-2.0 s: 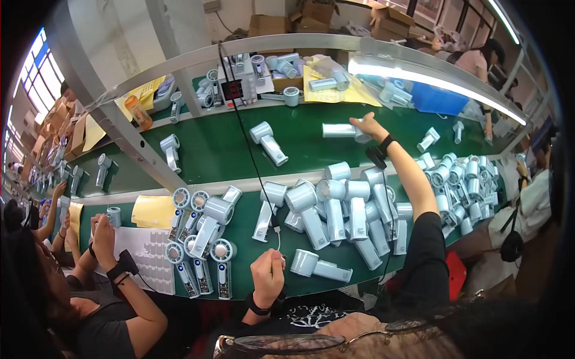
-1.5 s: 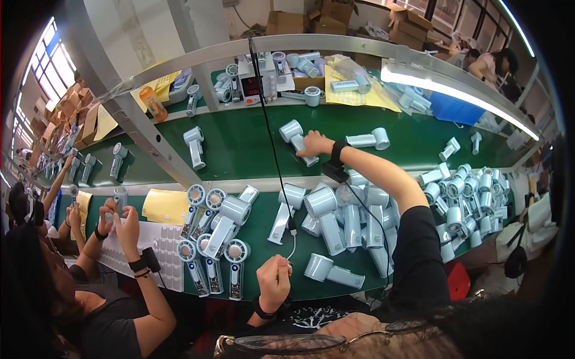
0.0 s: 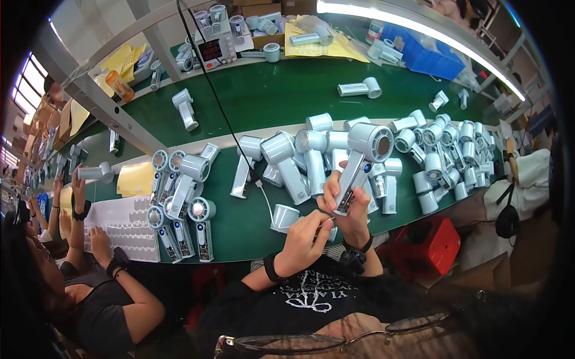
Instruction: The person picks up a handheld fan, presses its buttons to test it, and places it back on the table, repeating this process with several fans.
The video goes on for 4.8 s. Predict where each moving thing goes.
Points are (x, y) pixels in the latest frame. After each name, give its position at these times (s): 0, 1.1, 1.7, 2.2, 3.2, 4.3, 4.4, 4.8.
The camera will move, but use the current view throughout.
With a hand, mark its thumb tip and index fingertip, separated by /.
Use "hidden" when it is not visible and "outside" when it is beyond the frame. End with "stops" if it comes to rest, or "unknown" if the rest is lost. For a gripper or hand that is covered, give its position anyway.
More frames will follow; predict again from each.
light blue handheld fan: (361, 163) (361, 169) (354, 168) (358, 176) (257, 162) (329, 181) (334, 181) (351, 197)
light blue handheld fan: (185, 108) (185, 108) (185, 108) (185, 108) (256, 90) (362, 138) stops
left hand: (331, 223)/(328, 221) (328, 218)/(327, 218) (329, 219)/(325, 221) (324, 226)/(322, 231) (246, 208)/(252, 216) (293, 217)/(293, 227) (296, 216)/(295, 227) (301, 218)/(300, 231)
right hand: (359, 186)/(339, 162) (351, 197)/(346, 162) (349, 193)/(338, 163) (345, 208)/(336, 169) (256, 113)/(255, 106) (383, 200)/(387, 184) (384, 197)/(400, 178) (353, 219)/(368, 167)

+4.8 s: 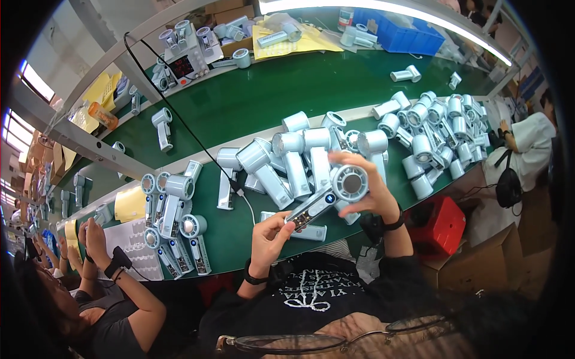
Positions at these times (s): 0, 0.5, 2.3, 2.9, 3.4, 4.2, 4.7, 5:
light blue handheld fan: (331, 197) (437, 172) (386, 70) stops
light blue handheld fan: (164, 127) (164, 127) (194, 81) (326, 167) (337, 172) (334, 196) (323, 214) (324, 217)
left hand: (287, 223)/(288, 235) (244, 221)/(251, 229) (229, 237)/(239, 241) (321, 224)/(320, 220) (311, 221)/(312, 222) (289, 230)/(294, 240) (265, 229)/(276, 238) (264, 227)/(272, 241)
right hand: (338, 219)/(345, 164) (480, 213)/(502, 147) (236, 88)/(231, 69) (334, 176)/(313, 167) (322, 191)/(324, 174) (354, 207)/(337, 155) (337, 236)/(352, 168) (327, 237)/(345, 186)

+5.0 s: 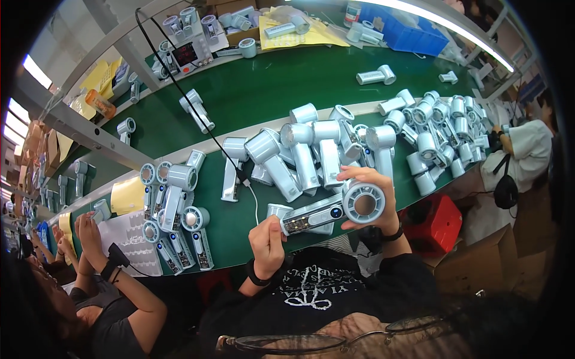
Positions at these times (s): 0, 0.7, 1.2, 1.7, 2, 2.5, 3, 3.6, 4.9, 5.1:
light blue handheld fan: (337, 210) (441, 195) (434, 130) (271, 52) (331, 77) stops
light blue handheld fan: (197, 110) (197, 110) (197, 110) (197, 110) (197, 110) (211, 99) (105, 204) (322, 177) (288, 184) (259, 185)
left hand: (273, 220)/(280, 235) (240, 218)/(251, 231) (240, 213)/(252, 228) (236, 212)/(246, 226) (230, 215)/(241, 230) (231, 224)/(244, 238) (272, 227)/(279, 233) (319, 221)/(319, 217) (289, 219)/(288, 221) (269, 226)/(275, 230)
right hand: (339, 230)/(360, 178) (472, 205)/(469, 140) (429, 112)/(392, 99) (305, 67)/(318, 63) (256, 93)/(269, 84) (241, 108)/(251, 97) (285, 127)/(284, 111) (335, 176)/(314, 157) (305, 214)/(296, 162) (311, 201)/(305, 149)

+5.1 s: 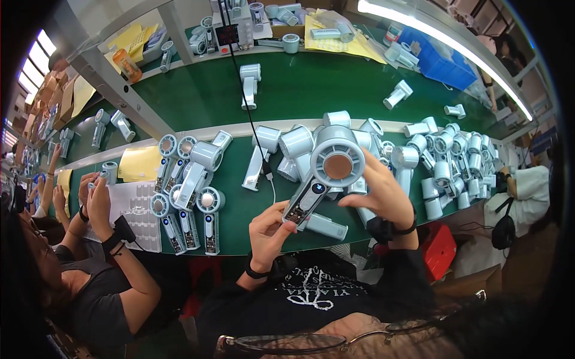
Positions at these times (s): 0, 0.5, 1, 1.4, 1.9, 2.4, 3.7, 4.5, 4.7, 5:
light blue handheld fan: (323, 178) (336, 191) (418, 212) (429, 192) (398, 195) (381, 197) (389, 91) stops
light blue handheld fan: (250, 85) (250, 85) (250, 85) (250, 85) (250, 85) (250, 85) (315, 64) (373, 170) stops
left hand: (294, 221)/(295, 226) (293, 222)/(296, 230) (261, 223)/(270, 229) (268, 211)/(276, 220) (363, 255)/(350, 247) (368, 252)/(354, 246) (279, 204)/(280, 213) (341, 224)/(339, 222) (337, 221)/(337, 218) (332, 215)/(333, 220)
right hand: (338, 204)/(343, 154) (343, 213)/(353, 152) (461, 241)/(490, 195) (464, 194)/(463, 140) (396, 169)/(359, 143) (389, 168)/(344, 134) (329, 85)/(337, 69) (371, 185)/(347, 150) (365, 182)/(342, 150) (359, 183)/(347, 149)

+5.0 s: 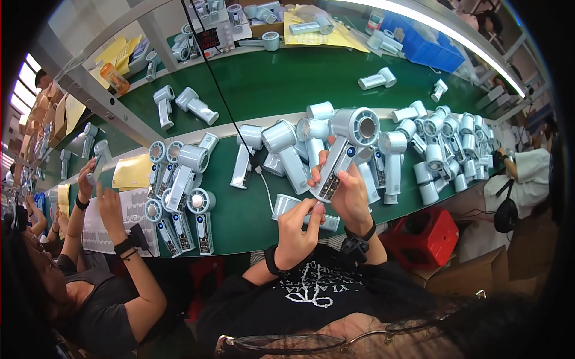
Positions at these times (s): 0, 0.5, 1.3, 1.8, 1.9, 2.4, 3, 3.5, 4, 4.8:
light blue handheld fan: (346, 151) (353, 154) (349, 188) (345, 188) (342, 190) (462, 198) (331, 76) (390, 79) stops
light blue handheld fan: (197, 105) (197, 105) (197, 105) (197, 105) (197, 105) (197, 105) (197, 105) (259, 79) (307, 99) (353, 144)
left hand: (319, 206)/(320, 210) (315, 203)/(316, 210) (293, 218)/(297, 221) (283, 203)/(293, 206) (278, 204)/(286, 206) (249, 193)/(256, 202) (260, 193)/(265, 200) (253, 193)/(259, 200) (291, 207)/(296, 215) (323, 195)/(323, 201)
right hand: (342, 170)/(329, 138) (334, 181)/(336, 141) (367, 215)/(374, 144) (341, 211)/(370, 159) (340, 211)/(368, 162) (468, 180)/(462, 133) (333, 71)/(350, 61) (287, 102)/(286, 86) (319, 157)/(316, 138) (338, 165)/(327, 143)

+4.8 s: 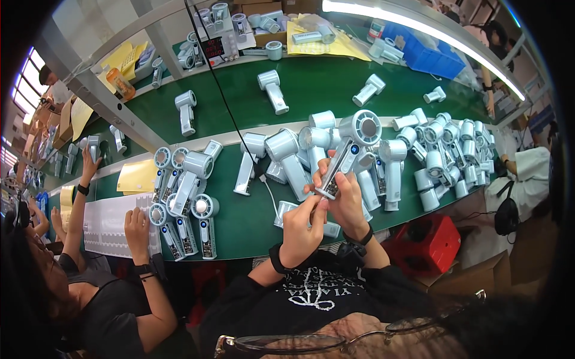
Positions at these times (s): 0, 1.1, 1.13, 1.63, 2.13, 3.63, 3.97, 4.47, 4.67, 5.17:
light blue handheld fan: (350, 151) (351, 189) (351, 189) (355, 202) (352, 215) (307, 73) (313, 70) stops
light blue handheld fan: (273, 91) (273, 91) (273, 91) (273, 91) (273, 91) hidden (353, 82) (359, 62) (356, 98) (353, 158)
left hand: (324, 202)/(324, 207) (306, 222)/(299, 225) (305, 223)/(299, 226) (298, 213)/(301, 220) (290, 228)/(290, 230) (246, 196)/(256, 200) (239, 192)/(250, 196) (251, 198)/(260, 204) (274, 204)/(280, 211) (325, 217)/(327, 221)
right hand: (338, 172)/(328, 151) (359, 206)/(367, 145) (360, 206)/(372, 145) (350, 225)/(381, 176) (351, 240)/(389, 194) (310, 75)/(320, 60) (341, 87)/(357, 68) (362, 76)/(359, 79) (368, 104)/(348, 104) (349, 173)/(339, 147)

